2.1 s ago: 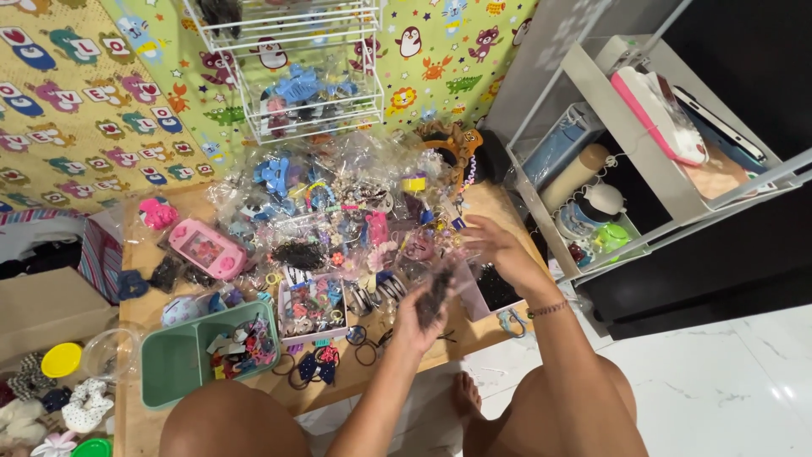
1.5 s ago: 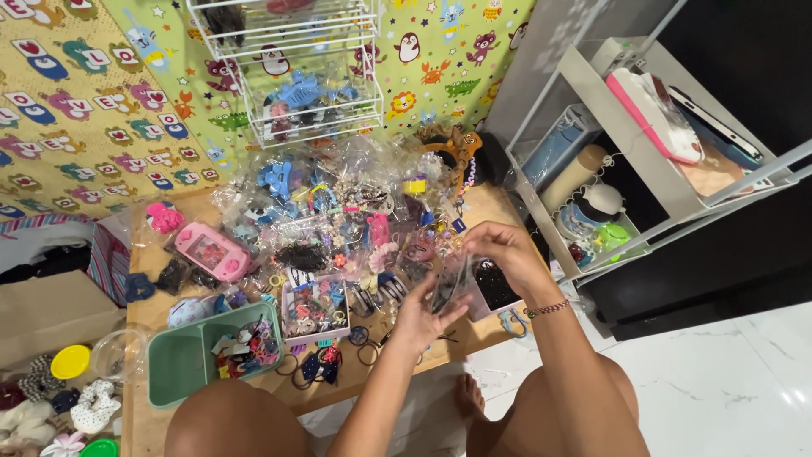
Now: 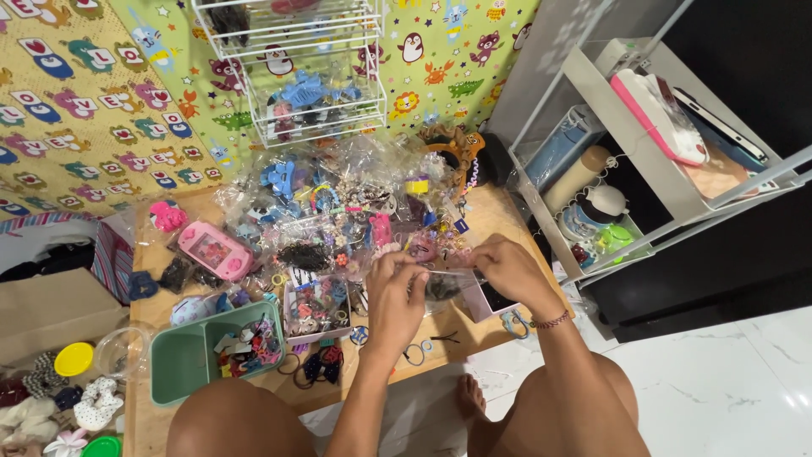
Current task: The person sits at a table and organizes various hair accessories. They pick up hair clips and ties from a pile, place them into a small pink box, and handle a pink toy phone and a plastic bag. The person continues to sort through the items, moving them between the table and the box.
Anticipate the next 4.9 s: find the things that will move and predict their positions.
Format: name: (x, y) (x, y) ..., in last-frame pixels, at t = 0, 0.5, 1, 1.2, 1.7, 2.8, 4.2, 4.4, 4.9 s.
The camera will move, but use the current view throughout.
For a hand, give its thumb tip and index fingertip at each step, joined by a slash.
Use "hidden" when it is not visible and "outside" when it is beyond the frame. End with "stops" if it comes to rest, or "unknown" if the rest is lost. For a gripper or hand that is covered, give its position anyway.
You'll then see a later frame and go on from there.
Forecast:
clear plastic bag of black hair clips: (441, 282) (431, 301) (304, 250) (311, 214) stops
small clear plastic bag: hidden hidden hidden (526, 187) (534, 153) (448, 285) (425, 286) stops
left hand: (427, 278)/(426, 277) (408, 265)/(414, 262) (275, 252)/(273, 259) (307, 226)/(269, 247) (404, 255)/(359, 228) (441, 293)/(430, 294) (408, 272)/(411, 274) (410, 272)/(416, 277) (458, 306)/(425, 249)
right hand: (478, 262)/(465, 265) (459, 275)/(452, 275) (524, 232)/(516, 230) (524, 211)/(524, 196) (544, 168)/(539, 161) (451, 272)/(447, 274) (441, 294)/(441, 290) (449, 271)/(449, 273) (447, 277)/(441, 281)

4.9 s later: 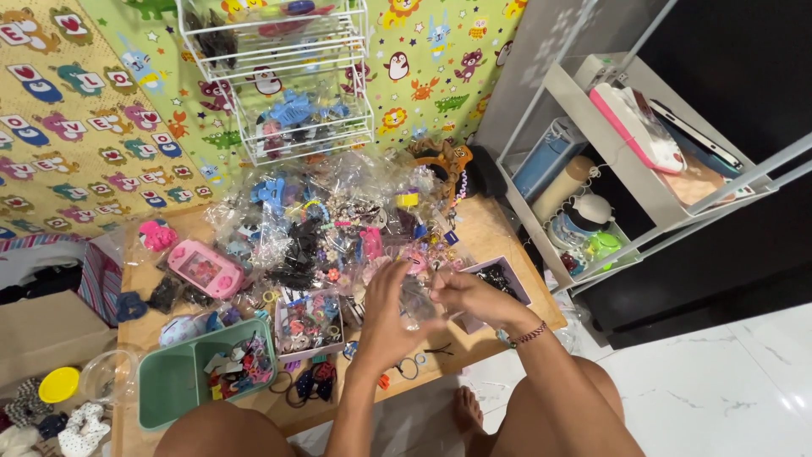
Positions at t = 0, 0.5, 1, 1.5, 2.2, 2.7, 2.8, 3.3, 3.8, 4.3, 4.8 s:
left hand: (447, 320)/(414, 263) (425, 307)/(409, 283) (435, 310)/(393, 269) (448, 313)/(414, 269) (443, 314)/(409, 272) (441, 313)/(409, 270) (442, 314)/(409, 272) (447, 316)/(415, 277) (443, 314)/(406, 276) (443, 312)/(408, 271) (457, 310)/(424, 270)
right hand: (437, 291)/(431, 295) (491, 266)/(491, 260) (492, 286)/(483, 285) (461, 266)/(457, 255) (475, 294)/(468, 275) (491, 279)/(482, 277) (490, 271)/(484, 264) (431, 294)/(417, 287) (472, 295)/(478, 290) (487, 274)/(484, 266) (453, 284)/(434, 274)

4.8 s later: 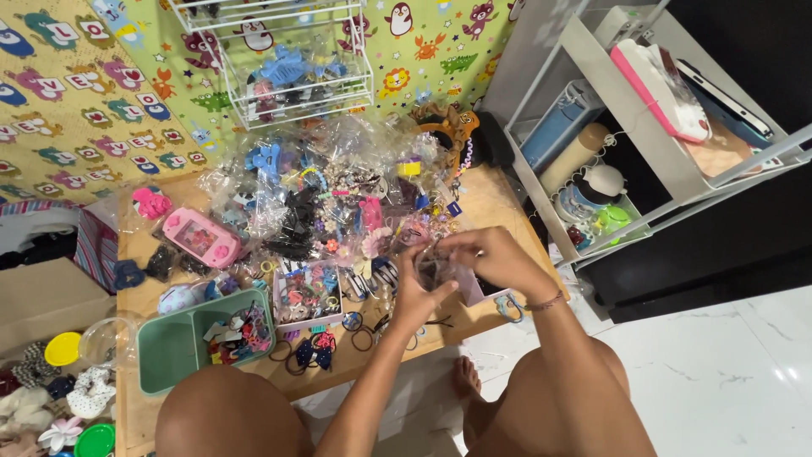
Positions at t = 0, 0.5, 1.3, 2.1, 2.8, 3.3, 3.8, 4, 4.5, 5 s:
small clear plastic bag: (430, 267) (427, 257) (433, 263) (431, 262) (427, 265) (427, 263) (426, 262) (425, 260) (429, 256) (437, 252)
left hand: (463, 285)/(430, 244) (446, 274)/(417, 238) (457, 286)/(428, 246) (453, 285)/(420, 243) (450, 284)/(424, 249) (449, 283)/(420, 249) (452, 280)/(426, 252) (446, 268)/(417, 247) stops
right hand: (460, 259)/(441, 248) (495, 276)/(485, 272) (475, 265)/(464, 257) (491, 250)/(485, 243) (490, 251)/(483, 250) (493, 260)/(482, 263) (453, 251)/(435, 235) (464, 251)/(458, 250) (455, 259)/(443, 220) (453, 238)/(455, 240)

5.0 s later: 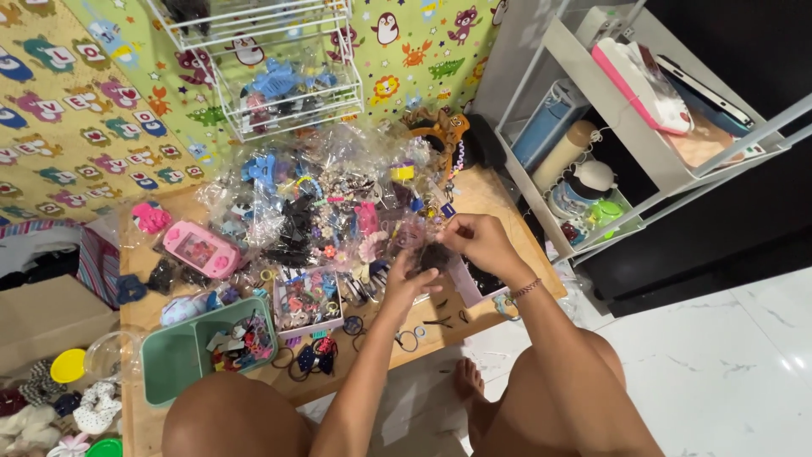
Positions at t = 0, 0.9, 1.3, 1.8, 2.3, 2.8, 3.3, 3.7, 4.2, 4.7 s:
small clear plastic bag: (430, 254) (426, 255) (422, 256) (425, 257) (427, 262) (418, 265) (421, 257) stops
right hand: (444, 240)/(446, 241) (449, 234)/(443, 228) (437, 246)/(446, 238) (443, 243)/(448, 231) (440, 244)/(440, 242) (434, 260)/(417, 257) (484, 273)/(481, 273) (483, 231)/(472, 227) (457, 240)/(438, 228) (485, 272)/(484, 274)

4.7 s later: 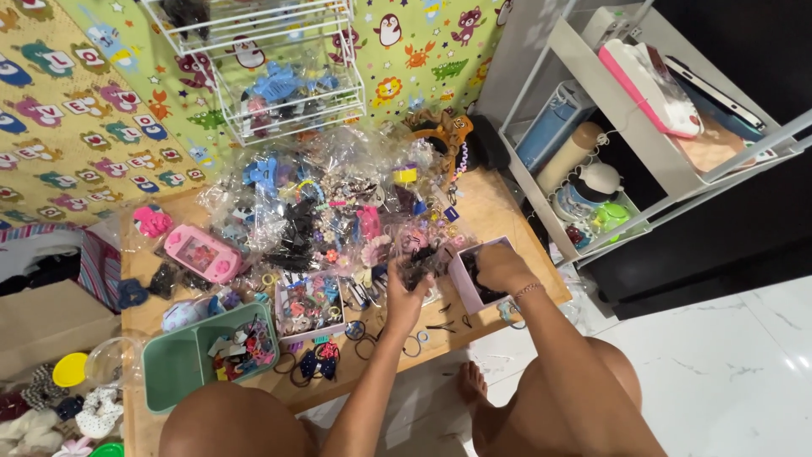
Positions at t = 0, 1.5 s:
right hand: (488, 274)/(488, 276) (468, 234)/(460, 229)

